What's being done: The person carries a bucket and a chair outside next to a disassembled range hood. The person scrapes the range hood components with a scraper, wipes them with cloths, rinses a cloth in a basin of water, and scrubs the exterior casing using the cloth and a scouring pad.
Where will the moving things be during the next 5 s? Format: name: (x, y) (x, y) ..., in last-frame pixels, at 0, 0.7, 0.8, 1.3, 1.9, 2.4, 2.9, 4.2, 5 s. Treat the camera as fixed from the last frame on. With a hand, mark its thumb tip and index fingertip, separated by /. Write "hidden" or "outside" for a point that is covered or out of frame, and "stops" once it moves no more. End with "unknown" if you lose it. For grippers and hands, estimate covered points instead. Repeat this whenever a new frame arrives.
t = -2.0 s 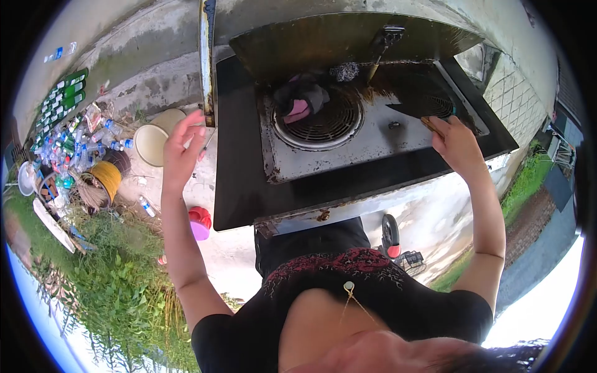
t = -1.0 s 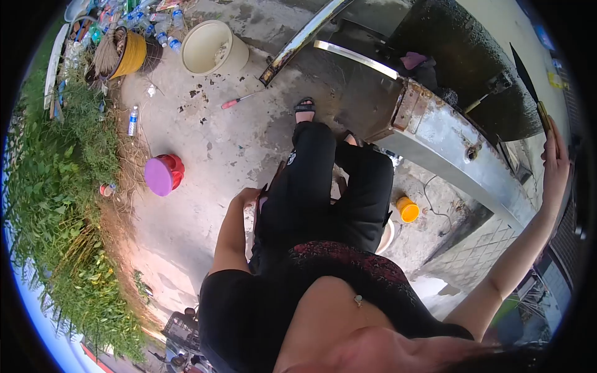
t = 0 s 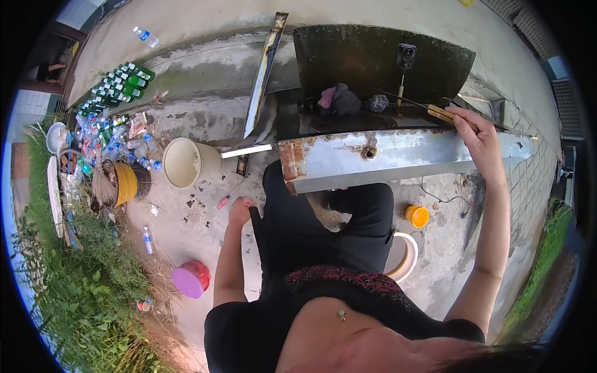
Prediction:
wooden-handled metal scraper: (429, 108) (412, 103) (406, 104) (382, 99) (451, 92) (477, 97) (477, 93) (496, 106) (448, 45)
purple and gray cloth: (338, 100) (345, 99) (342, 102) (301, 96) (349, 99) (366, 107) (380, 124) (418, 149) (463, 98)
dark red wooden armchair: (257, 224) hidden hidden hidden hidden hidden hidden hidden (437, 316)
left hand: (252, 205)/(249, 202) (331, 111)/(342, 102) (324, 109)/(334, 103) (294, 98)/(300, 98) (366, 129)/(373, 128) (395, 123)/(387, 122) (379, 130)/(373, 135) (383, 157)/(410, 147) (458, 42)/(457, 54)
right hand: (456, 118)/(450, 112) (425, 102)/(424, 100) (422, 106)/(421, 105) (394, 95)/(394, 94) (462, 112)/(467, 102) (478, 122)/(486, 115) (479, 118)/(483, 111) (484, 123)/(491, 122) (471, 118)/(494, 99)

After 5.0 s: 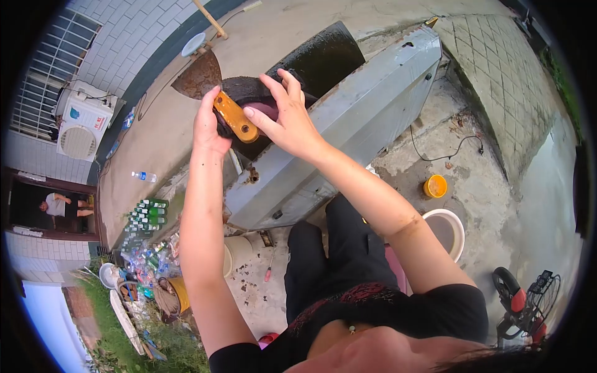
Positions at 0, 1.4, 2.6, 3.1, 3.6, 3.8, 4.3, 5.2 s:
wooden-handled metal scraper: (215, 93) (246, 171) (245, 167) (245, 165) (245, 167) (245, 167) (245, 165) (248, 163)
purple and gray cloth: (250, 103) (373, 46) (340, 146) (438, 62) (426, 24) (431, 45) (425, 72) (393, 88)
left hand: (216, 85)/(230, 85) (251, 184)/(232, 168) (249, 181)/(229, 165) (248, 183)/(228, 162) (248, 184)/(227, 159) (249, 184)/(228, 160) (248, 180)/(231, 159) (254, 178)/(228, 160)
right hand: (251, 112)/(269, 74) (380, 46)/(390, 47) (316, 164)/(332, 134) (433, 57)/(431, 62) (432, 23)/(433, 13) (426, 50)/(432, 39) (426, 56)/(434, 53) (379, 86)/(393, 79)

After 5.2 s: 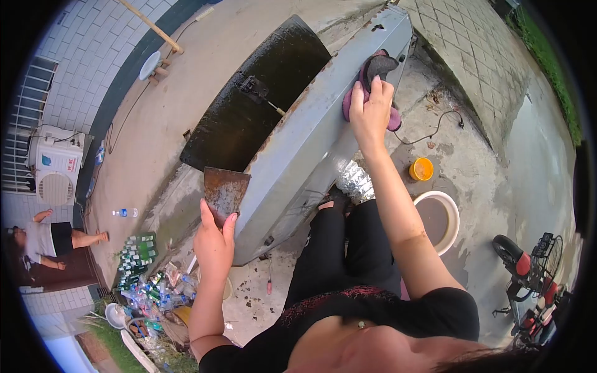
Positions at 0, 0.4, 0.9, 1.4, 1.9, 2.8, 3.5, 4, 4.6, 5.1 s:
wooden-handled metal scraper: (224, 200) (190, 228) (193, 240) (191, 240) (189, 241) (182, 248) hidden hidden hidden hidden
purple and gray cloth: (373, 86) (324, 128) (249, 204) (256, 212) (310, 143) (346, 139) (428, 218) (424, 226) (419, 220) (417, 225)
left hand: (233, 216)/(201, 200) (198, 245)/(174, 230) (198, 248)/(173, 242) (194, 247)/(193, 249) (194, 245)/(195, 249) (189, 250)/(190, 250) (205, 172)/(201, 182) (245, 100)/(239, 110) (255, 80)/(251, 86) (258, 72)/(255, 76)
right hand: (356, 85)/(371, 74) (317, 121)/(340, 106) (262, 196)/(246, 184) (252, 233)/(232, 235) (322, 139)/(317, 126) (363, 130)/(363, 119) (430, 212)/(438, 216) (406, 223)/(417, 220) (421, 219)/(420, 219) (408, 222)/(407, 224)

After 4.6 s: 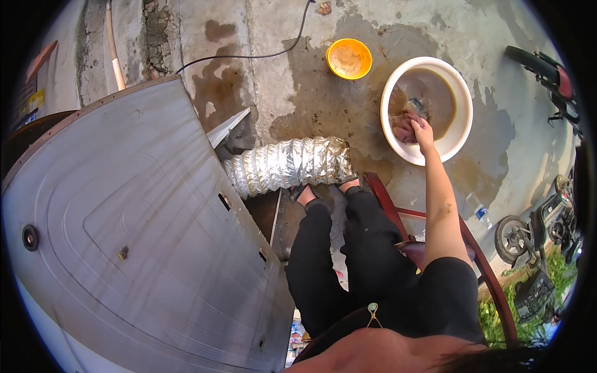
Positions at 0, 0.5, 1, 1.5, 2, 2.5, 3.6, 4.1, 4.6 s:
purple and gray cloth: (409, 122) (412, 123) (407, 119) (450, 148) (524, 206) (528, 213) (530, 218) (540, 248) (535, 205)
left hand: (135, 361)/(140, 362) outside outside (399, 245)/(395, 211) (516, 186)/(519, 167) (543, 214)/(523, 176) (537, 189)/(532, 182) (542, 257)/(546, 223) (534, 214)/(533, 195)
right hand: (411, 119)/(409, 118) (397, 131)/(399, 131) (391, 133)/(398, 118) (460, 152)/(461, 148) (542, 217)/(544, 199) (546, 196)/(543, 191) (547, 207)/(547, 207) (552, 244)/(553, 226) (548, 192)/(542, 188)

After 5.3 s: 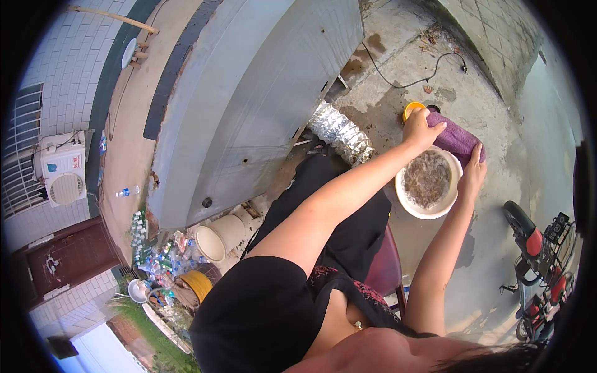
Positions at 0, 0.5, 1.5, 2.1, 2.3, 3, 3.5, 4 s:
purple and gray cloth: (453, 137) (290, 67) (219, 102) (283, 22) outside (335, 66) (338, 31) outside
left hand: (442, 125)/(429, 119) (149, 200)/(131, 197) (147, 213)/(147, 204) (149, 215)/(147, 204) (149, 215)/(148, 204) (148, 217)/(146, 207) (150, 214)/(147, 207) (152, 206)/(148, 201)
right hand: (479, 143)/(471, 144) (281, 82)/(293, 66) (186, 134)/(197, 129) outside outside (342, 46)/(350, 55) (344, 15)/(351, 17) outside

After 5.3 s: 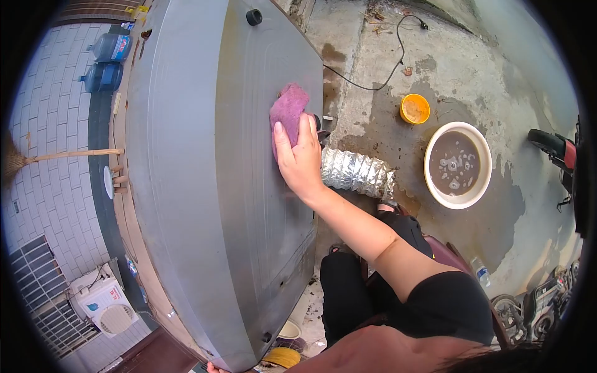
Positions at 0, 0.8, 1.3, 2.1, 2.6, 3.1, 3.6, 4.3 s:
purple and gray cloth: (289, 116) (326, 146) (327, 165) (316, 241) (318, 244) (318, 240) (313, 231) (320, 231)
left hand: (216, 355)/(208, 346) (218, 367)/(209, 357) stops
right hand: (276, 128)/(290, 115) (320, 148)/(331, 143) (318, 167)/(327, 162) (309, 238)/(314, 228) (312, 220)/(319, 210) (313, 225)/(315, 218) (313, 241)/(314, 231) (316, 220)/(320, 216)

